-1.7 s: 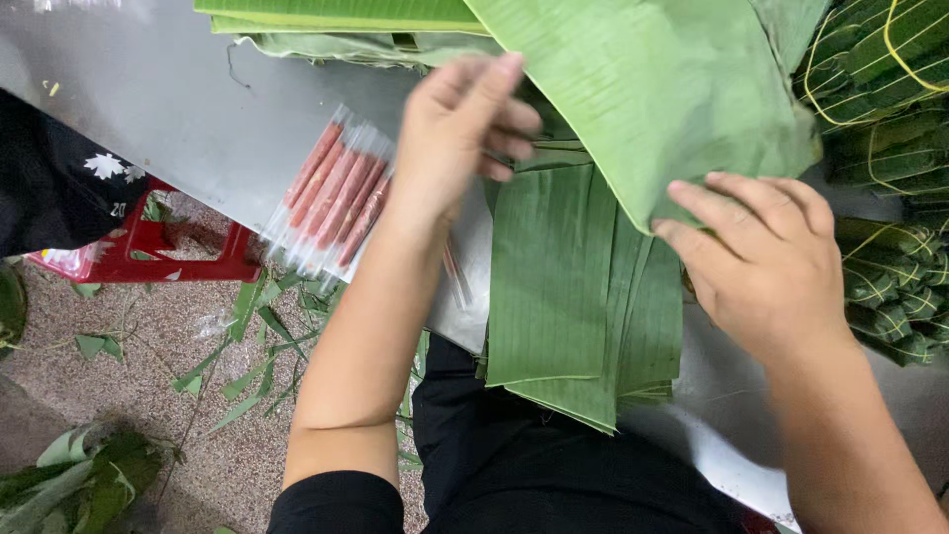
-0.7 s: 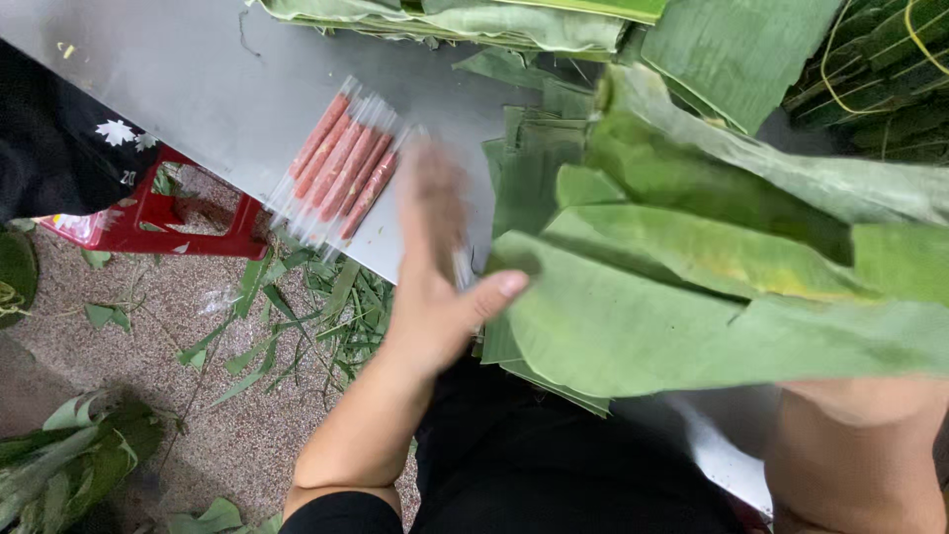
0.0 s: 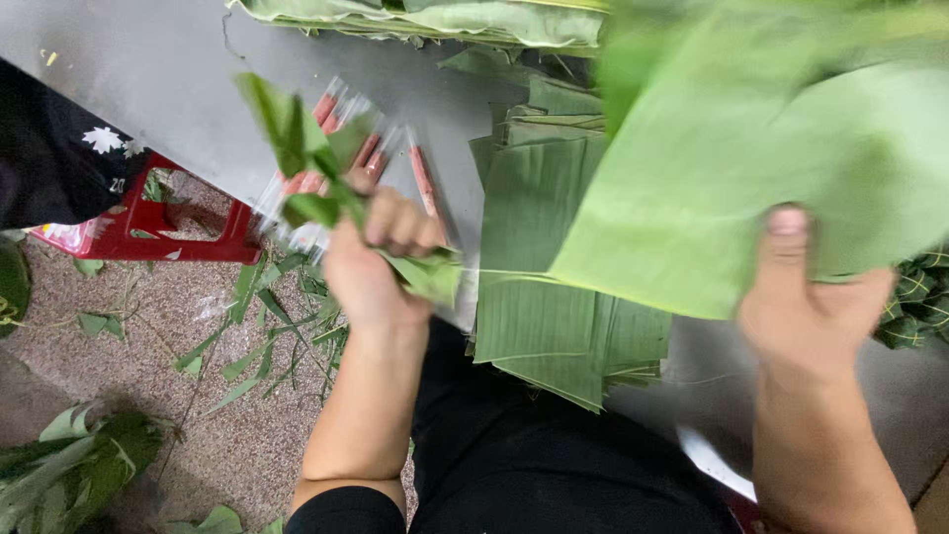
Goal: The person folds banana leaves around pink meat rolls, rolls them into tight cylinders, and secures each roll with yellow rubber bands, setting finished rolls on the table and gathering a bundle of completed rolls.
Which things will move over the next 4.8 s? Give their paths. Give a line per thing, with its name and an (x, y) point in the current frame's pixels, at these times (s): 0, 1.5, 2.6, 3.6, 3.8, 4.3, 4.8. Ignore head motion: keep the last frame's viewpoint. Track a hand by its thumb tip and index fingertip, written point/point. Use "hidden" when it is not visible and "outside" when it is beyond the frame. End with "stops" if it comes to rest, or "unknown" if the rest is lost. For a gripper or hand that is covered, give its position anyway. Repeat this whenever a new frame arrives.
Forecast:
torn banana leaf pieces: (348, 200) (461, 257) (549, 351) (571, 268) (571, 269) (572, 268) (559, 287)
pink meat roll in plastic: (424, 181) (424, 181) (424, 181) (424, 181) (424, 181) (538, 291) (569, 310)
left hand: (345, 201)/(358, 201) (462, 278)/(463, 256) (534, 278)/(589, 262) (543, 390)/(555, 364) (462, 249)/(445, 240) (518, 304)/(520, 266) (512, 303)/(509, 308)
right hand: (803, 218)/(798, 195) (731, 57)/outside (552, 399)/(516, 360) (563, 320)/(539, 284) (562, 336)/(539, 302) (567, 345)/(562, 299) (599, 327)/(614, 340)

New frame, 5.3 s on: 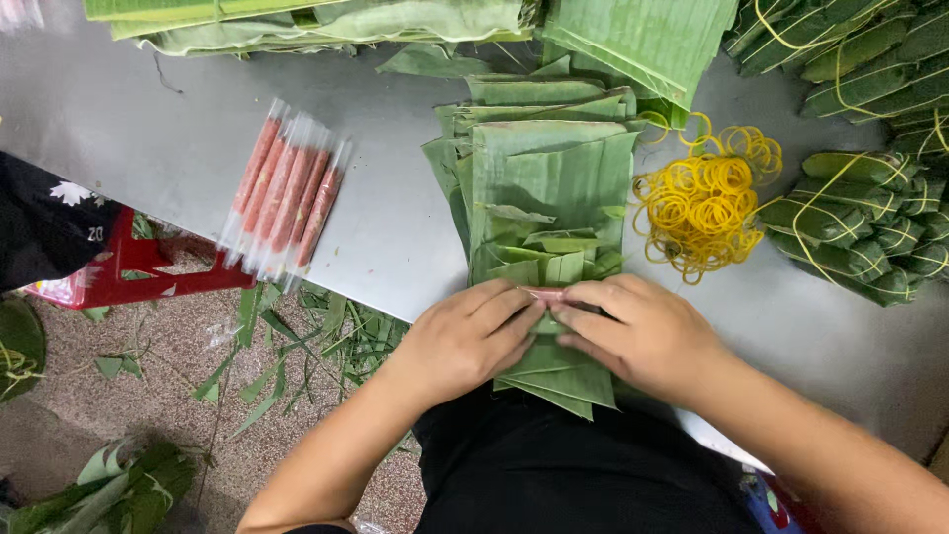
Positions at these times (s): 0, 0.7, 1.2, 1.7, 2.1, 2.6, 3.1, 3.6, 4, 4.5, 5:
torn banana leaf pieces: (546, 267) (547, 225) (548, 279) (556, 270) hidden hidden hidden hidden hidden hidden hidden
banana leaf wrapper: (552, 200) (552, 200) (560, 228) (561, 249) (563, 239) (570, 203) (566, 154) (533, 248) (575, 327) (577, 380) (554, 313)
left hand: (527, 338)/(540, 303) (532, 290)/(547, 261) (540, 349)/(549, 331) (541, 331)/(546, 301) (548, 285)/(551, 254) (553, 249)/(560, 213) (542, 182)/(557, 113) (546, 276)/(527, 228) (545, 380)/(559, 235) (541, 374)/(590, 286) (560, 393)/(560, 269)
right hand: (567, 340)/(566, 313) (571, 273)/(560, 245) (574, 349)/(567, 309) (571, 334)/(571, 294) (574, 295)/(571, 262) (584, 245)/(579, 202) (578, 193)/(580, 140) (560, 309)/(542, 257) (555, 363)/(566, 270) (563, 377)/(545, 351) (578, 334)/(572, 268)

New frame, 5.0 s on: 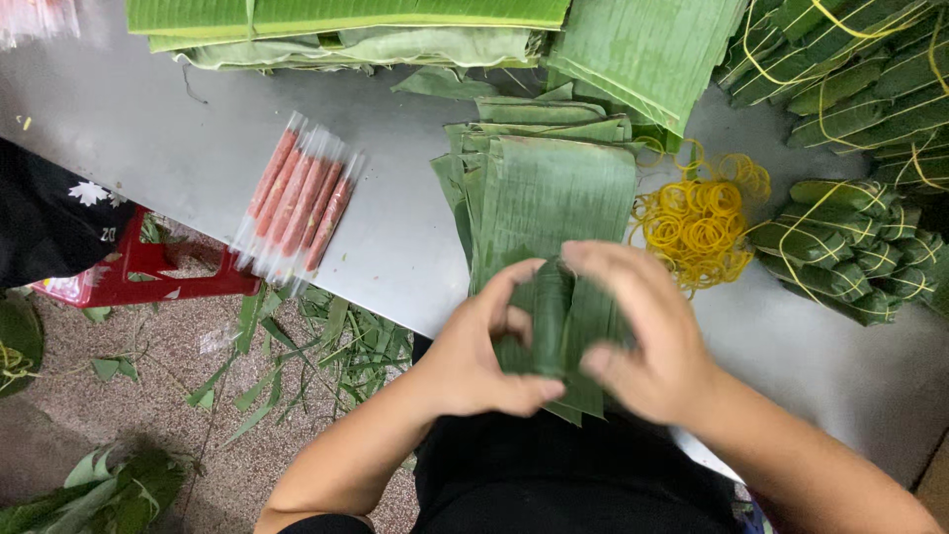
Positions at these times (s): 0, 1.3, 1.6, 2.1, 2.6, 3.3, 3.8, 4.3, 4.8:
banana leaf wrapper: (552, 319) (536, 324) (531, 343) (537, 289) (529, 334) (613, 388) (870, 205) (884, 212) hidden
yellow rubber band: hidden (585, 275) (577, 320) (525, 287) (592, 282) (643, 386) (855, 200) (868, 209) hidden
bundle of leaf-wrapped rolls: (842, 248) (842, 248) (842, 248) (842, 248) (842, 248) (842, 248) (842, 248) (842, 248) (833, 225)
left hand: (556, 405)/(558, 284) (577, 399)/(523, 257) (519, 418)/(554, 270) (540, 351)/(529, 232) (563, 372)/(503, 285) (586, 456)/(646, 314) (802, 204)/(800, 198) (848, 219)/(812, 240) (756, 185)/(776, 150)
right hand: (575, 347)/(570, 282) (619, 281)/(620, 275) (607, 274)/(587, 284) (555, 355)/(570, 344) (618, 311)/(569, 262) (669, 332)/(621, 302) (870, 212)/(911, 180) (902, 236)/(922, 200) (755, 258)/(846, 167)

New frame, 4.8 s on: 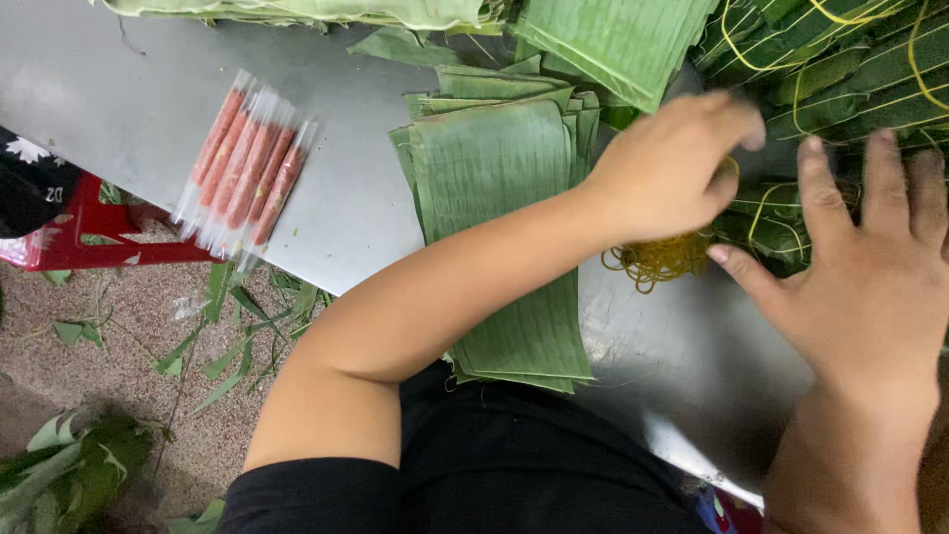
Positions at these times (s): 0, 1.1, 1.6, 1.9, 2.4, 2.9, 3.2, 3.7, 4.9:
bundle of leaf-wrapped rolls: (793, 223) (832, 247) stops
light green banana leaf strip: hidden hidden hidden hidden (348, 173) (366, 230) (333, 237) (4, 343) (20, 325)
left hand: (731, 176)/(754, 140) (641, 238)/(676, 219) unknown
right hand: (723, 249)/(819, 162) (746, 240)/(782, 220) (580, 22)/(573, 9) unknown

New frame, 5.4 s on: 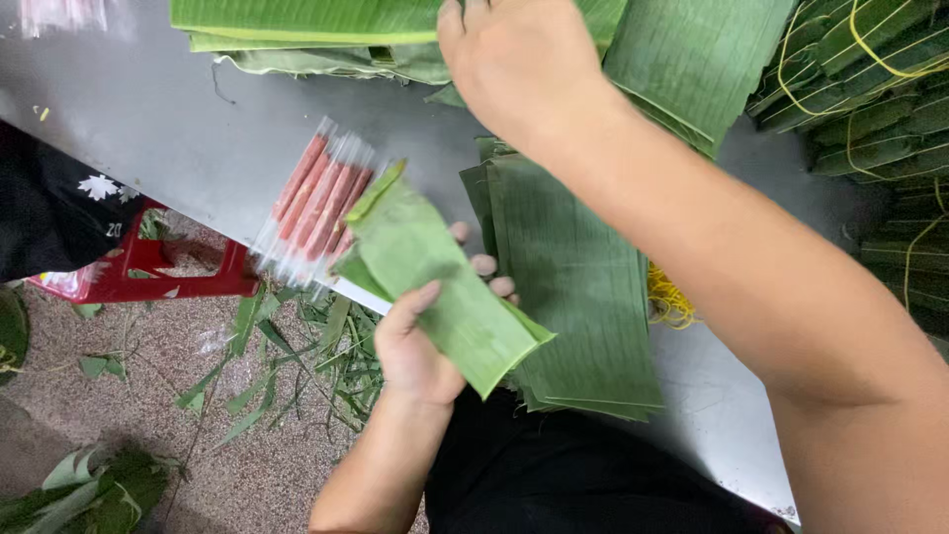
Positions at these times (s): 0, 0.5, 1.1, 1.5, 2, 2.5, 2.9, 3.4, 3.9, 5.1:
light green banana leaf strip: (442, 282) (468, 230) (162, 334) (289, 266) (489, 243) (579, 336) (592, 398) (577, 234) (564, 247) (573, 253)
wide light green banana leaf piece: (400, 18) (451, 104) (58, 366) (348, 184) (549, 250) (570, 300) (585, 361) (583, 255) (560, 283) (564, 286)
thin banana leaf rib: hidden (585, 96) (506, 76) (445, 73) (361, 69) stops
left hand: (429, 289)/(460, 231) (328, 214)/(420, 138) (22, 313)/(40, 264) (417, 247)/(398, 219) (528, 256)/(571, 268) (534, 277)/(580, 283) (598, 384)/(609, 362) (478, 212)/(447, 138) (365, 343)/(330, 326) (397, 275)/(390, 270)
right hand: (471, 47)/outside outside outside/(598, 3) (450, 240)/(465, 219) (633, 309)/(605, 271) (599, 404)/(569, 363) (586, 348)/(630, 334) (610, 291)/(589, 265) (566, 327)/(540, 307) (547, 356)/(545, 311)

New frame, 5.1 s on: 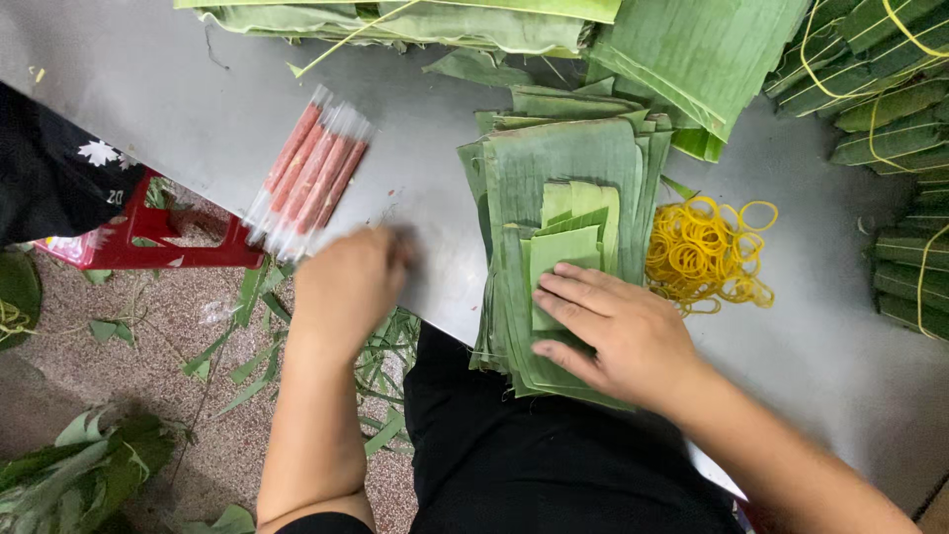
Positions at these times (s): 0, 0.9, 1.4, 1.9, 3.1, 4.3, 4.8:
wide light green banana leaf piece: (564, 271) (566, 274) (573, 267) (574, 254) hidden hidden hidden
banana leaf wrapper: (566, 260) (566, 260) (566, 260) (566, 260) (571, 249) (571, 209) (566, 152)
left hand: (396, 253)/(389, 248) (529, 289)/(509, 300) (563, 279)/(566, 255) (565, 293)/(563, 262) (568, 283)/(564, 252) (560, 242)/(563, 210) (558, 180)/(560, 117)
right hand: (542, 341)/(543, 296) (598, 296)/(622, 296) (588, 285)/(586, 262) (594, 290)/(586, 265) (604, 308)/(608, 280) (589, 238)/(583, 194) (578, 179)/(584, 132)

